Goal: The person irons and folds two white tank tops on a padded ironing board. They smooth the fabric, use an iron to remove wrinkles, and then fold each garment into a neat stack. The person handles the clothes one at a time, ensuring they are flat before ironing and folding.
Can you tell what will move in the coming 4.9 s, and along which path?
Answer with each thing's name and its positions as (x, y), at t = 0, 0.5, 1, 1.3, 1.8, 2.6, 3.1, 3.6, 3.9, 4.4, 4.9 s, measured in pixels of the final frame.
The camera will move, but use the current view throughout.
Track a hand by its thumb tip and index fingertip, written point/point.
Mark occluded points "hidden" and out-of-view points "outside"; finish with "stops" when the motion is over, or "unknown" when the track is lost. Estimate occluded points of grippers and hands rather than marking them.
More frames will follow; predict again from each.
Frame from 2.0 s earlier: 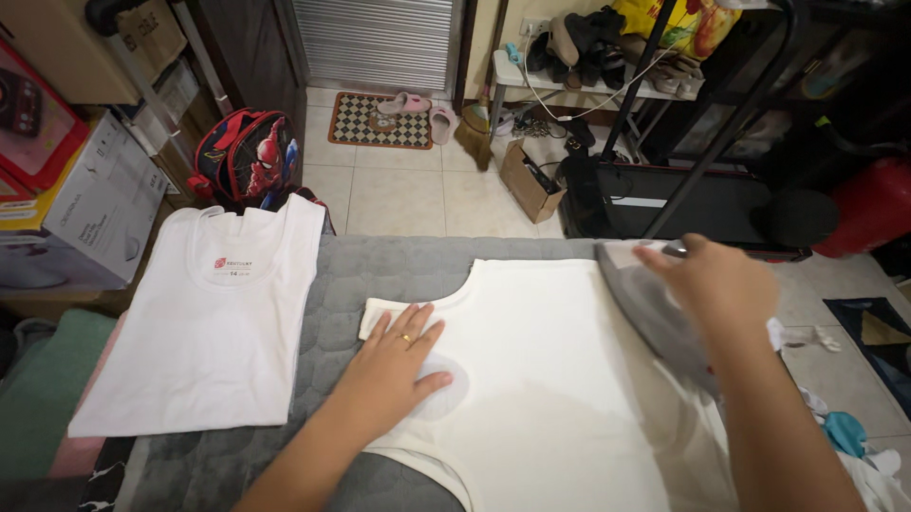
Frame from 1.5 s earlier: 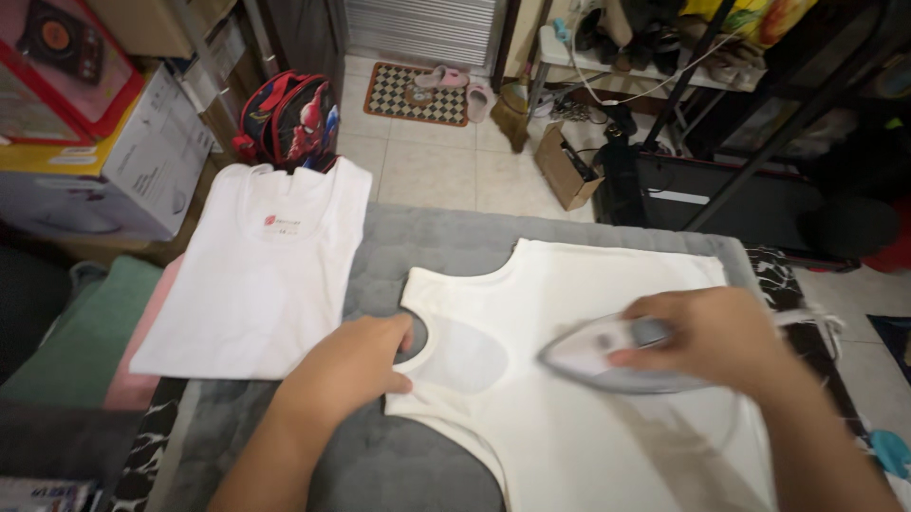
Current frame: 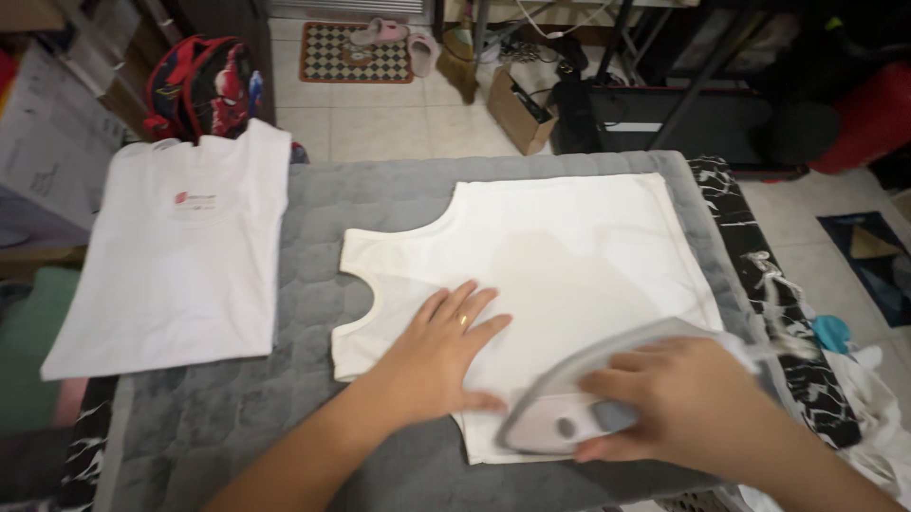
gray and white clothes iron: (609, 394) (688, 346) (677, 225) (661, 293) (557, 201) (449, 264) (610, 237) (744, 195) (821, 172) (827, 193) (827, 193)
cream white tank top: (541, 306) (541, 306) (541, 306) (541, 306) (541, 306) (541, 306) (541, 306) (541, 306) (541, 306) (534, 304) (522, 276)
left hand: (504, 399)/(503, 318) (503, 445)/(491, 305) (507, 422)/(484, 299) (463, 322)/(417, 244) (448, 320)/(389, 239) (420, 318)/(335, 236) (416, 318)/(331, 237) (408, 320)/(335, 232) (463, 363)/(460, 319) (468, 424)/(467, 427) (470, 350)/(467, 341)
right hand: (590, 462)/(594, 391) (659, 315)/(709, 313) (637, 189)/(685, 175) (630, 294)/(657, 258) (510, 159)/(559, 153) (400, 259)/(447, 232) (562, 204)/(604, 196) (751, 136)/(778, 165) (889, 183)/(866, 189) (801, 270)/(869, 259) (707, 356)/(704, 342)

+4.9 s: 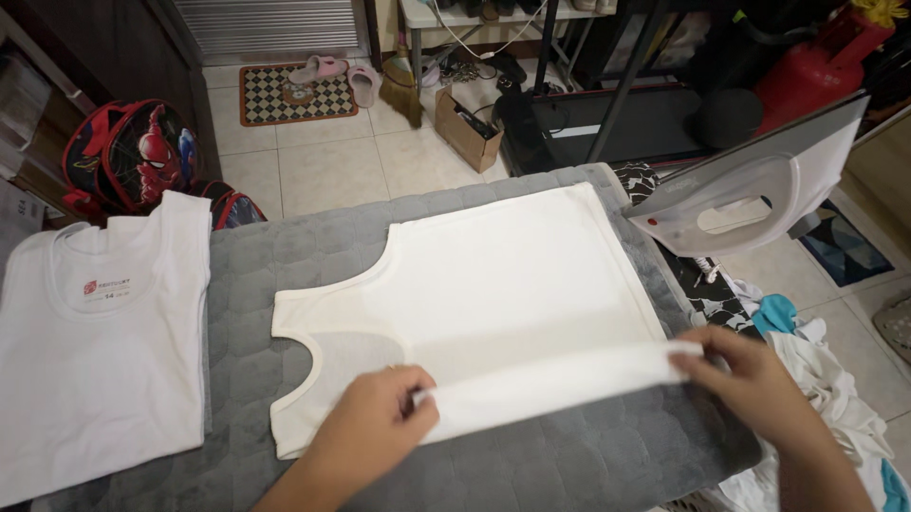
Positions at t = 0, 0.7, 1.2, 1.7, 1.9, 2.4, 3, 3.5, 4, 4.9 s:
cream white tank top: (477, 320) (475, 321) (467, 323) (481, 313) (479, 314) (483, 335) (490, 338) (483, 337) (477, 330) (432, 355)
left hand: (434, 408)/(431, 398) (495, 429)/(490, 377) (518, 483)/(483, 383) (408, 243)/(402, 218) (402, 237)/(402, 228) (425, 322)/(428, 313) (482, 314)/(468, 297) (504, 343)/(447, 281) (489, 350)/(439, 290) (395, 358)/(382, 306)
right hand: (673, 365)/(669, 350) (580, 376)/(579, 357) (598, 347)/(617, 286) (572, 207)/(558, 177) (576, 204)/(568, 185) (627, 266)/(620, 256) (573, 292)/(563, 267) (566, 287)/(579, 242) (602, 272)/(628, 257) (479, 299)/(474, 275)

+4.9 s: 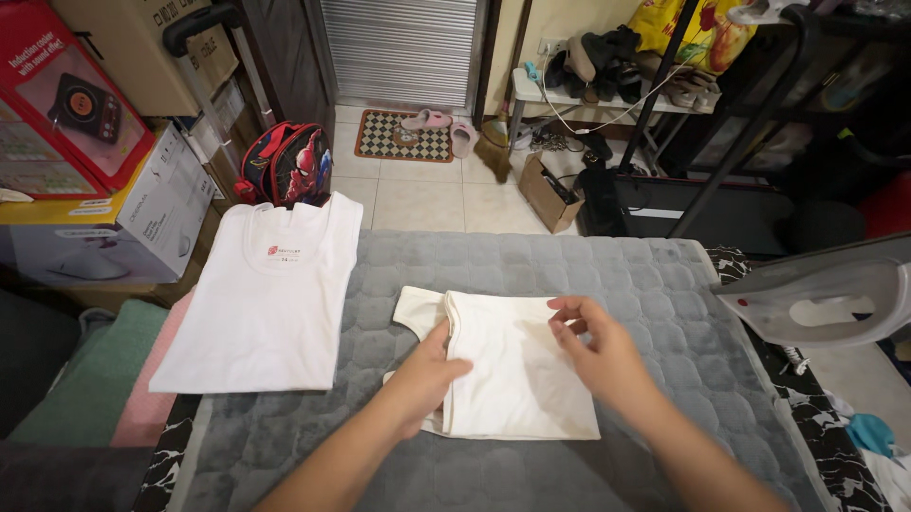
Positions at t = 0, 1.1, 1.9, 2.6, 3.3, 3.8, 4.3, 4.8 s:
cream white tank top: (505, 364) (507, 362) (461, 423) (522, 305) (497, 404) (285, 207) (282, 307) (283, 301)
left hand: (471, 361)/(465, 317) (518, 370)/(487, 320) (441, 427)/(463, 393) (472, 362)/(493, 314) (422, 453)/(442, 378) (184, 231)/(195, 168) (202, 360)/(193, 320) (248, 363)/(226, 330)
right hand: (553, 328)/(551, 307) (557, 358)/(576, 317) (546, 423)/(538, 447) (586, 348)/(615, 285) (586, 453)/(569, 410) (377, 234)/(366, 180) (338, 350)/(336, 305) (331, 368)/(320, 319)

